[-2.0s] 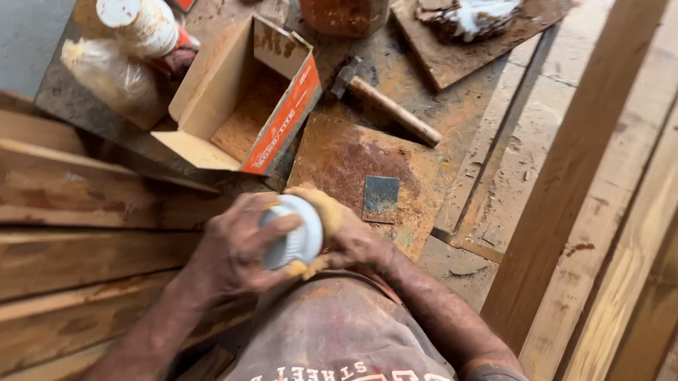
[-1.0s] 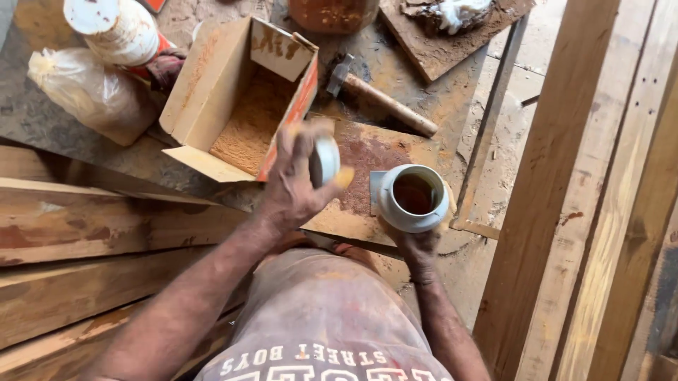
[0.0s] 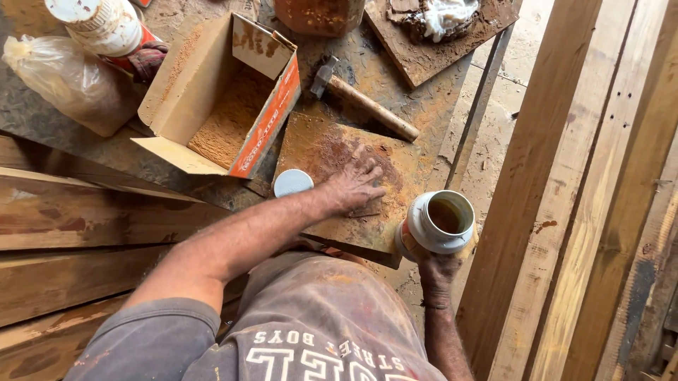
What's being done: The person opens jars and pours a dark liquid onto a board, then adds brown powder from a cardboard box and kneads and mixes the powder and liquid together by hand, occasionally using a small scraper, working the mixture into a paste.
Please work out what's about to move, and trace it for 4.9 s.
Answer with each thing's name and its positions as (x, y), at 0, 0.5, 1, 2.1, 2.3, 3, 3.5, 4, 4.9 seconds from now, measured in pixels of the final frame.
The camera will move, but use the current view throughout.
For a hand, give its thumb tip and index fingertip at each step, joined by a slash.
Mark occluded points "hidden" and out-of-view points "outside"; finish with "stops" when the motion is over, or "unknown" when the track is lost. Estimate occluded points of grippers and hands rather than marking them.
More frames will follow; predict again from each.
grey jar with red label: (436, 225) (418, 213) (367, 177) (341, 155) (341, 154) (340, 153) (339, 151) (345, 154) (349, 156)
small square metal scraper: (366, 205) (300, 208) (217, 219) (185, 245) (182, 243) (184, 241) (187, 241) stops
left hand: (363, 191)/(371, 194) (294, 208)/(305, 202) (221, 211)/(217, 197) (182, 242)/(177, 239) (178, 240)/(173, 238) (180, 239)/(176, 236) (184, 239)/(180, 236) (184, 233)/(179, 230) (187, 232)/(181, 229)
right hand: (405, 236)/(433, 216) (388, 223)/(445, 200) (355, 196)/(385, 151) (338, 177)/(346, 126) (340, 177)/(346, 125) (341, 180)/(345, 123) (335, 178)/(345, 123) (337, 178)/(354, 129) (334, 183)/(362, 135)

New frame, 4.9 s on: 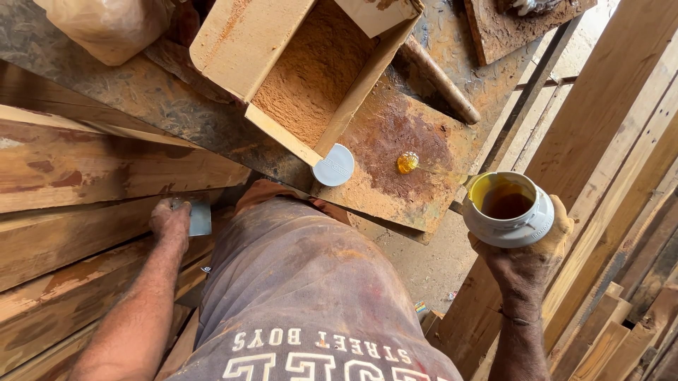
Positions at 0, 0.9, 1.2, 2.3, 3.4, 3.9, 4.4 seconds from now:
grey jar with red label: (507, 211) (510, 213) (508, 214) (504, 210) (503, 209) (491, 221) (473, 222)
small square metal scraper: (198, 218) (203, 217) (204, 217) (203, 216) (205, 217) (207, 217) (226, 218)
left hand: (189, 207)/(176, 200) (194, 207)/(175, 200) (194, 207)/(176, 200) (194, 208)/(174, 202) (196, 208)/(177, 202) (198, 209)/(180, 203) (227, 202)/(224, 183)
right hand: (470, 230)/(542, 199) (471, 229)/(542, 202) (472, 229)/(535, 200) (473, 227)/(538, 191) (472, 225)/(538, 195) (459, 237)/(523, 201) (442, 235)/(482, 199)

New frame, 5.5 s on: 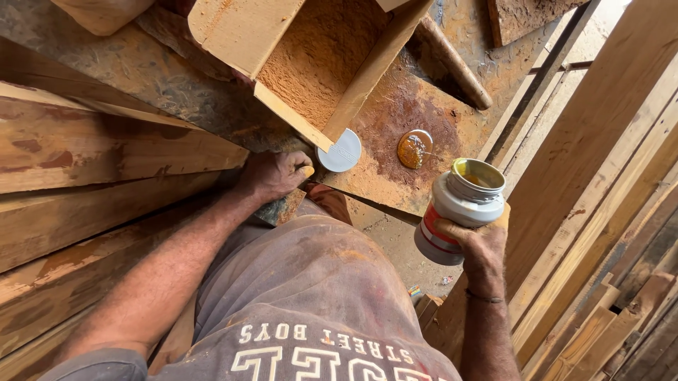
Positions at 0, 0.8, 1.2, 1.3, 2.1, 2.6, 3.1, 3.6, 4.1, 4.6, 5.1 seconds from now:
grey jar with red label: (462, 210) (462, 197) (462, 197) (463, 197) (464, 199) (457, 209) (446, 208) (435, 202) (438, 203) (436, 223) (435, 219)
small square metal scraper: (278, 210) (259, 203) (261, 205) (262, 205) (265, 206) (281, 216) (330, 227) (333, 234) (332, 236) (332, 239) (332, 232)
left hand: (310, 171)/(308, 164) (281, 165)/(280, 161) (284, 166)/(283, 161) (284, 166)/(283, 161) (293, 171)/(291, 161) (325, 178)/(323, 170) (395, 232)/(402, 179) (402, 241)/(398, 184) (397, 238)/(405, 176) (395, 251)/(416, 200) (388, 245)/(413, 197)
right hand: (434, 225)/(464, 191) (435, 219)/(491, 180) (436, 218)/(493, 180) (436, 218)/(492, 179) (436, 223)/(489, 185) (428, 220)/(477, 191) (434, 223)/(451, 193) (442, 221)/(431, 191) (441, 234)/(429, 196) (487, 261)/(497, 180) (480, 258)/(483, 185)

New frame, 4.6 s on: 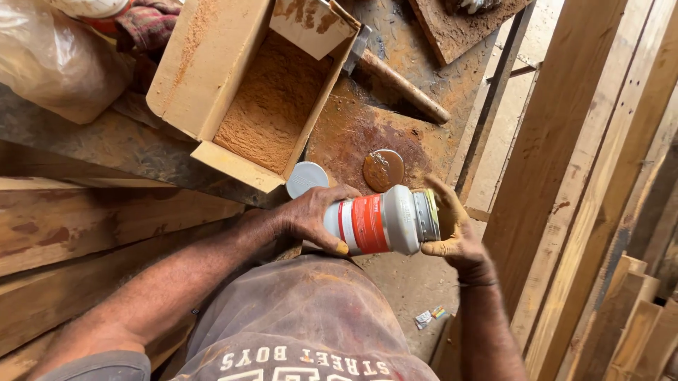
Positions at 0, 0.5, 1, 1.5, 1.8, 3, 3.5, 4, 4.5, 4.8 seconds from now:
grey jar with red label: (379, 222) (372, 217) (365, 213) (350, 195) (343, 183) (350, 168) (242, 169) outside outside outside
small square metal scraper: (284, 251) (286, 245) (282, 242) hidden hidden hidden (207, 242) outside outside outside
left hand: (341, 254)/(364, 204) (336, 249)/(362, 202) (334, 244)/(361, 202) (326, 228)/(346, 185) (319, 218)/(340, 170) (326, 207)/(333, 139) (255, 208)/(250, 128) outside outside outside
right hand: (425, 249)/(434, 173) (413, 246)/(415, 179) (413, 240)/(419, 187) (404, 198)/(417, 171) (394, 180)/(412, 164) (366, 178)/(376, 132) (302, 171)/(322, 107) unknown

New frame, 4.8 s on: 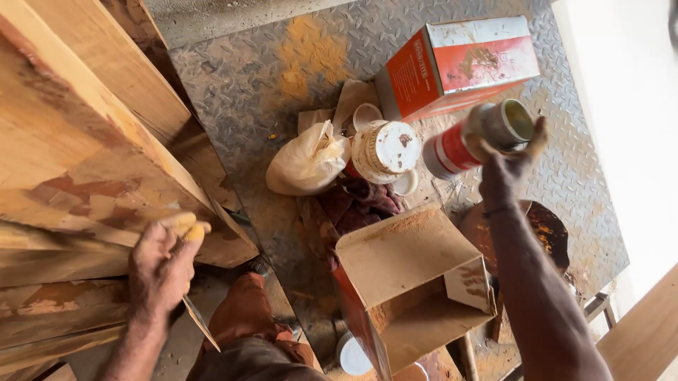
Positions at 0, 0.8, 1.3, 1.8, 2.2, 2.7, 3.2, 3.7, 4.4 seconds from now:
grey jar with red label: (477, 140) (440, 122) (430, 117) stops
small square metal scraper: (200, 322) (220, 302) (219, 305) (215, 317) (208, 324) (204, 327) (212, 315) (214, 315) (225, 294)
grey ribbed screw cap: (456, 151) (456, 151) (456, 151) (456, 151) (448, 153) (454, 134) (463, 108) (449, 106) (437, 115)
left hand: (196, 231)/(190, 217) (223, 220)/(224, 220) (218, 230)/(217, 227) (213, 244)/(213, 243) (211, 253)/(210, 253) (210, 260)/(209, 261) (218, 249)/(214, 248) (219, 250)/(215, 251) (213, 232)/(211, 229)
right hand: (472, 140)/(547, 114) (430, 124)/(475, 89) (419, 128)/(454, 87) (446, 142)/(469, 87) (436, 163)/(446, 137) (440, 153)/(448, 129) (449, 125)/(466, 78) (438, 129)/(441, 76) (427, 143)/(455, 75)

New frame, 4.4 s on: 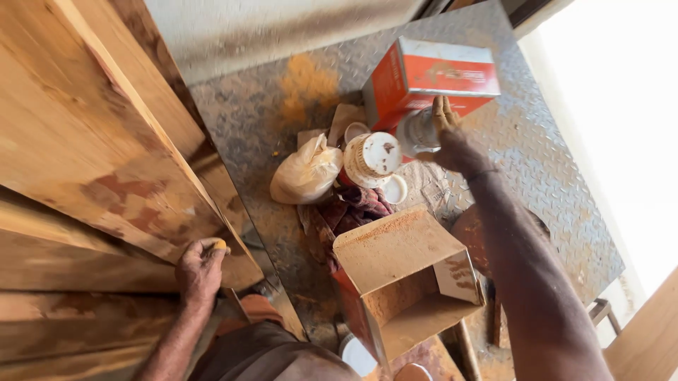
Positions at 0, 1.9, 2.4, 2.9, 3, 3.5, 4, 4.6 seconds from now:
small square metal scraper: (235, 306) outside outside outside stops
grey ribbed screw cap: (427, 128) outside outside outside hidden hidden hidden hidden
stained white jar with red label: (362, 163) hidden (538, 375) outside outside outside outside outside
stained white ribbed screw cap: (380, 153) hidden outside outside outside (395, 361) (370, 344) (367, 335)
right hand: (419, 153)/(440, 91) outside outside outside outside outside outside outside

